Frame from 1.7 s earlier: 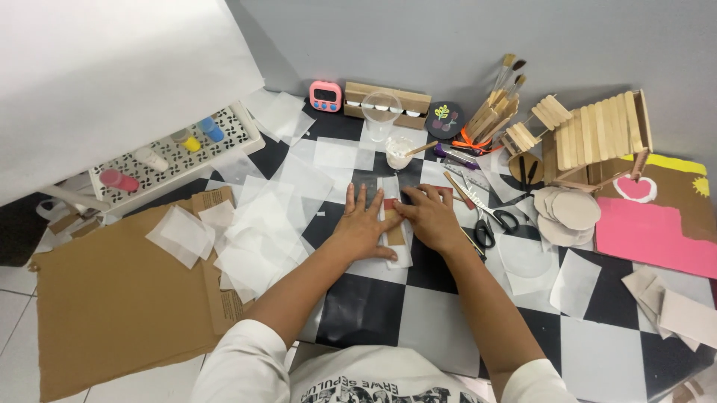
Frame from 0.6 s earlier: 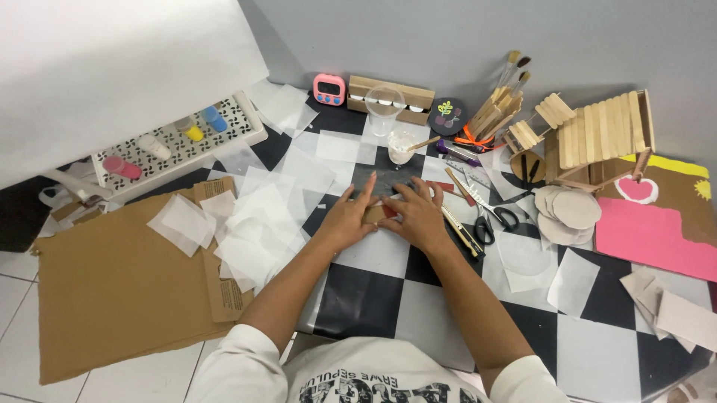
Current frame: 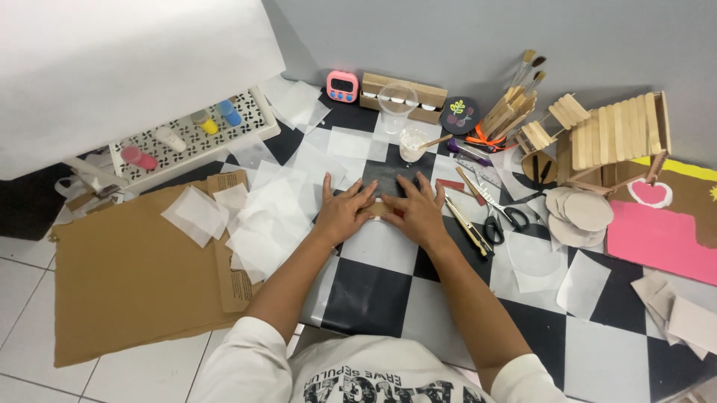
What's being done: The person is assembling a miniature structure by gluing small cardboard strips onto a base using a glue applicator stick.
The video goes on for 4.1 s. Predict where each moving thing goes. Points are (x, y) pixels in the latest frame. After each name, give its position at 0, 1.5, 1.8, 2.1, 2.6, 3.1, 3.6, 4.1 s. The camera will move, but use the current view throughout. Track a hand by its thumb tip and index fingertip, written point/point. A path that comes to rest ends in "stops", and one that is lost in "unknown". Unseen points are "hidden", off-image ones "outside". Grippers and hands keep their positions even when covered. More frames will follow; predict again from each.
left hand: (373, 214)/(377, 181) (413, 252)/(388, 199) (415, 256)/(390, 201) (416, 255)/(387, 202) (406, 214)/(388, 198) (406, 216)/(390, 199) (393, 199)/(390, 197) (390, 209)/(384, 204)
right hand: (384, 218)/(384, 199) (392, 216)/(392, 197) (396, 216)/(407, 197) (404, 217)/(420, 198) (422, 212)/(427, 198) (437, 202)/(437, 188) (412, 212)/(408, 202) (430, 204)/(436, 185)

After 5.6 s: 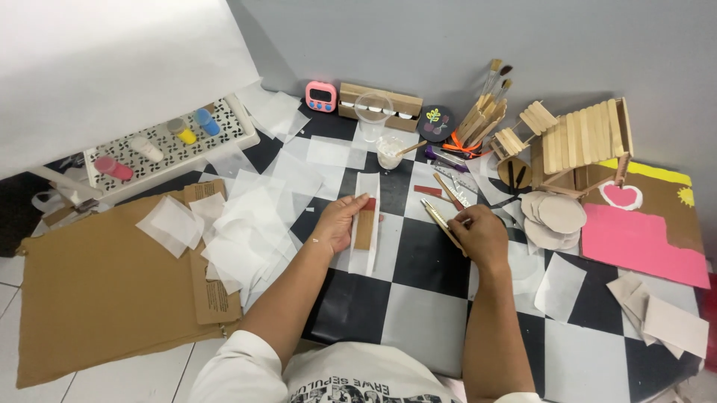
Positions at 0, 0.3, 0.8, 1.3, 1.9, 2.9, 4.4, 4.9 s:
white paper strip with brown and red cardboard: (365, 223) (366, 227) (351, 221) (350, 216) stops
black-handled scissors: (466, 207) (470, 208) (471, 209) (463, 214) (416, 240) (403, 240) stops
left hand: (372, 196)/(372, 199) (382, 210)/(376, 206) (355, 201)/(343, 185) (357, 224)/(351, 206) (365, 213)/(359, 198) stops
right hand: (452, 223)/(456, 221) (483, 225)/(477, 211) (480, 235)/(479, 211) (452, 233)/(461, 204) (407, 249)/(413, 254) (395, 249)/(398, 247) stops

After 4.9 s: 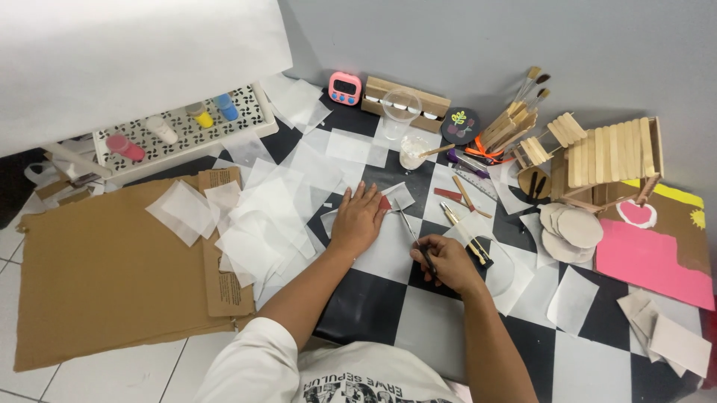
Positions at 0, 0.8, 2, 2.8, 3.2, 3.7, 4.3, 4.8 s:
black-handled scissors: (417, 241) (415, 238) (412, 233) (412, 233) (412, 232) (413, 230) (425, 224) (426, 231)
right hand: (409, 253)/(413, 249) (405, 244)/(409, 245) (403, 242)/(409, 242) (402, 240)/(407, 241) (402, 239)/(407, 240) (404, 240)/(408, 240) (413, 226)/(417, 226) (418, 239)/(421, 237)

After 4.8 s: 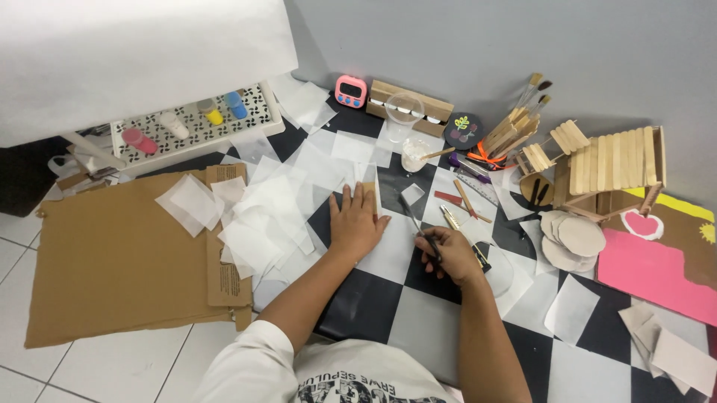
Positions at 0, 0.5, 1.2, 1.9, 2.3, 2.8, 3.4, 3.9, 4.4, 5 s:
black-handled scissors: (422, 232) (419, 239) (421, 241) (408, 250) (405, 243) (405, 240) (403, 241) stops
left hand: (386, 217)/(370, 192) (370, 202)/(361, 183) (374, 210)/(368, 201) (371, 209)/(372, 200) (376, 203)/(376, 193) stops
right hand: (414, 240)/(417, 237) (412, 252)/(417, 247) (414, 257)/(419, 250) (398, 258)/(406, 264) (395, 250)/(401, 255) (396, 247)/(401, 251) (392, 248)/(399, 251) stops

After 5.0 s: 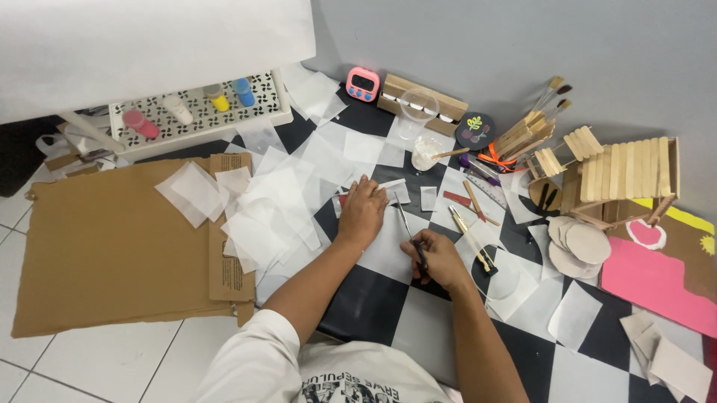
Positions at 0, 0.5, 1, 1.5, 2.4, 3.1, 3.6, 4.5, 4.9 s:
black-handled scissors: (411, 238) (411, 236) (410, 236) (408, 234) (408, 232) (407, 230) (408, 230) (429, 216) (437, 217)
small white paper offcut: hidden hidden hidden hidden (402, 191) (402, 191) (402, 191) (416, 191) (420, 198)
left hand: (386, 200)/(386, 191) (385, 199)/(385, 190) (386, 199)/(385, 191) (386, 199)/(385, 190) (385, 199)/(386, 187) (386, 198)/(386, 187) (385, 198)/(386, 188) (380, 198)/(386, 185) (356, 189)/(353, 185)
right hand: (400, 245)/(407, 251) (400, 243)/(407, 250) (397, 239)/(404, 244) (396, 238)/(403, 244) (393, 235)/(402, 241) (390, 231)/(400, 239) (392, 231)/(402, 238) (429, 235)/(437, 218) (453, 240)/(450, 229)

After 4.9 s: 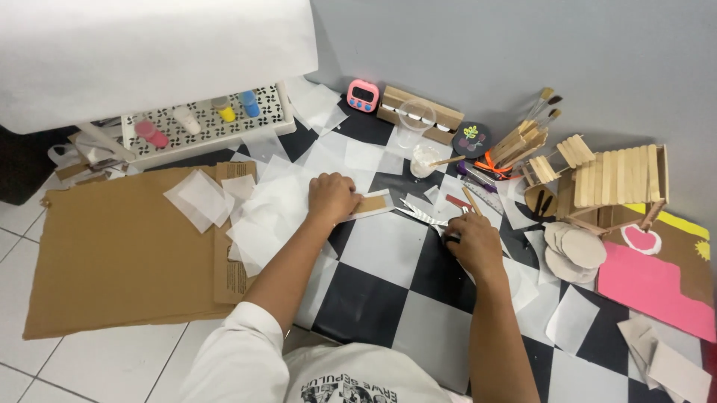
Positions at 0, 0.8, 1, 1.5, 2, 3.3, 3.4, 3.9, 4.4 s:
white paper strip with brown and red cardboard: (365, 206) (410, 205) (411, 204) (412, 206) (408, 207) (405, 210) (407, 209) (403, 214) (389, 231)
left hand: (356, 195)/(352, 191) (391, 204)/(394, 208) (396, 212)/(396, 212) (391, 219)/(393, 220) (389, 228)/(394, 221) (388, 220)/(388, 226) (386, 211)/(390, 224) (390, 215)/(393, 220) (384, 214)/(385, 221)
right hand: (450, 245)/(447, 234) (416, 213)/(413, 213) (418, 213)/(414, 212) (417, 213)/(414, 214) (416, 214)/(412, 215) (408, 218)/(406, 221) (410, 218)/(407, 221) (407, 223)/(407, 228) (396, 231)/(396, 234)

